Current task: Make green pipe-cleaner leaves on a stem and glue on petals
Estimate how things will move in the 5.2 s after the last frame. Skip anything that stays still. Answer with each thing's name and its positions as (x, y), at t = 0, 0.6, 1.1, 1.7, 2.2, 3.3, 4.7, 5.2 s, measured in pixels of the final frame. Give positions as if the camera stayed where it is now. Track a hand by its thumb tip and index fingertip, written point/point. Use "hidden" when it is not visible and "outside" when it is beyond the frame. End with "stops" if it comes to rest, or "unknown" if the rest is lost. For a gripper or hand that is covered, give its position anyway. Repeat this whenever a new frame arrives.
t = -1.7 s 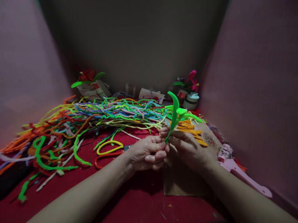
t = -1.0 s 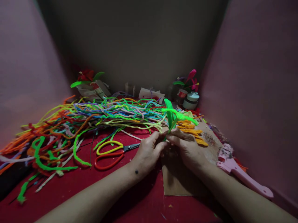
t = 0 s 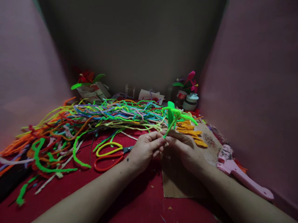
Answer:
green pipe-cleaner stem with leaves: (171, 123) (176, 125) (174, 125) (177, 125) (179, 123) (175, 123) stops
left hand: (167, 138)/(164, 145) (169, 140)/(167, 147) (167, 140)/(166, 148) (167, 142)/(166, 146) (166, 139)/(169, 147) (165, 138)/(165, 149) (152, 149)/(153, 149) (153, 150)/(154, 151)
right hand: (167, 139)/(163, 138) (168, 139)/(163, 133) (166, 140)/(162, 140) (168, 139)/(165, 137) (169, 137)/(162, 138) (167, 137)/(169, 143) (166, 137)/(171, 143) (166, 138)/(171, 144)

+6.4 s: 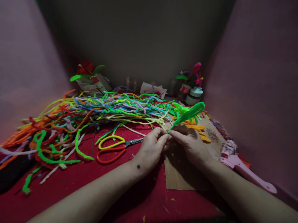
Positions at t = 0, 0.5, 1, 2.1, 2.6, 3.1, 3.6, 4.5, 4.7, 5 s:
right hand: (170, 132)/(170, 135) (167, 134)/(166, 132) (170, 134)/(165, 128) (172, 132)/(170, 133) (172, 133)/(169, 130) (169, 133)/(166, 129) (170, 134)/(170, 133) (169, 132)/(167, 135) (169, 131)/(166, 134) (170, 132)/(166, 132)

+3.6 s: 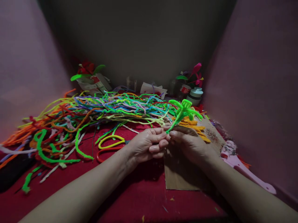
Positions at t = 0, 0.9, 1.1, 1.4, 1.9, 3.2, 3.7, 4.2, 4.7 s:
green pipe-cleaner stem with leaves: (179, 116) (179, 120) (180, 121) (182, 120) (183, 116) (178, 117) (175, 115) (177, 111) (177, 114)
left hand: (169, 136)/(169, 139) (165, 137)/(164, 140) (164, 135)/(163, 141) (169, 136)/(166, 141) (168, 137)/(169, 141) (171, 141)/(171, 141) (172, 132)/(169, 140) (167, 134)/(170, 141) (163, 132)/(169, 126)
right hand: (170, 134)/(170, 133) (169, 132)/(167, 135) (169, 131)/(166, 134) (170, 132)/(166, 132) (170, 133)/(164, 127) (171, 131)/(166, 130) (170, 134)/(165, 129) (170, 135)/(166, 131) (165, 129)/(160, 130)

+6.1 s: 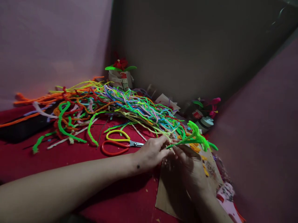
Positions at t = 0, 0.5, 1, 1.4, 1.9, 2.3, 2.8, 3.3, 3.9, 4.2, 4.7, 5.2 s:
green pipe-cleaner stem with leaves: (187, 140) (188, 140) (190, 138) (188, 137) (184, 134) (185, 134) (183, 137) (187, 137) (187, 139) (188, 141) (192, 139) (191, 141)
left hand: (174, 152)/(172, 150) (171, 149)/(170, 155) (173, 151)/(172, 158) (170, 151)/(174, 154) (172, 151)/(167, 156) (173, 151)/(173, 157) (169, 148)/(172, 152) (174, 150)/(172, 155) (166, 151)/(166, 151) (169, 149)/(167, 157) (174, 152)/(172, 156) (170, 154)/(175, 153)

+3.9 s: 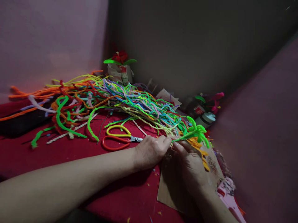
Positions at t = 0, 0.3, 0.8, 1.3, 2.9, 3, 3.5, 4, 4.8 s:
green pipe-cleaner stem with leaves: (189, 134) (191, 136) (195, 134) (194, 136) (189, 131) (188, 131) (188, 133) (189, 133) (181, 134)
left hand: (167, 146)/(167, 146) (171, 144)/(169, 152) (176, 147)/(174, 151) (172, 149)/(177, 148) (173, 143)/(171, 147) (174, 142)/(171, 147) (173, 144)/(172, 147) (172, 145)/(172, 149) (180, 149)/(171, 147)
right hand: (174, 143)/(172, 142) (172, 143)/(169, 139) (175, 144)/(172, 141) (173, 143)/(170, 141) (174, 144)/(171, 139) (175, 144)/(172, 138) (173, 145)/(173, 139) (174, 144)/(174, 140) (169, 154)/(168, 155)

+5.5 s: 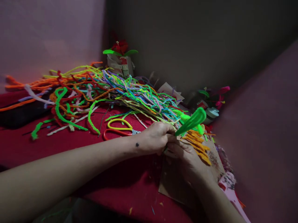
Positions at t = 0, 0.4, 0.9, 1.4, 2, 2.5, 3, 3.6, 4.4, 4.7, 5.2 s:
green pipe-cleaner stem with leaves: (185, 126) (176, 125) (180, 124) (176, 126) (177, 126) (177, 123) (177, 125) (175, 123) (175, 126) (178, 127) (185, 126)
left hand: (177, 140)/(175, 144) (181, 137)/(173, 142) (182, 133)/(172, 138) (182, 142)/(174, 142) (182, 138)/(174, 145) (179, 139)/(170, 140) (181, 141)/(175, 147) (182, 142)/(173, 142) (179, 140)/(180, 139) (180, 143)/(182, 139) (181, 146)/(173, 141)
right hand: (169, 145)/(166, 150) (175, 145)/(162, 148) (172, 145)/(165, 146) (169, 145)/(162, 147) (174, 147)/(162, 150) (171, 143)/(162, 149) (170, 154)/(157, 153) (169, 145)/(162, 150) (172, 149)/(159, 152) (170, 153)/(157, 150) (169, 147)/(163, 152)

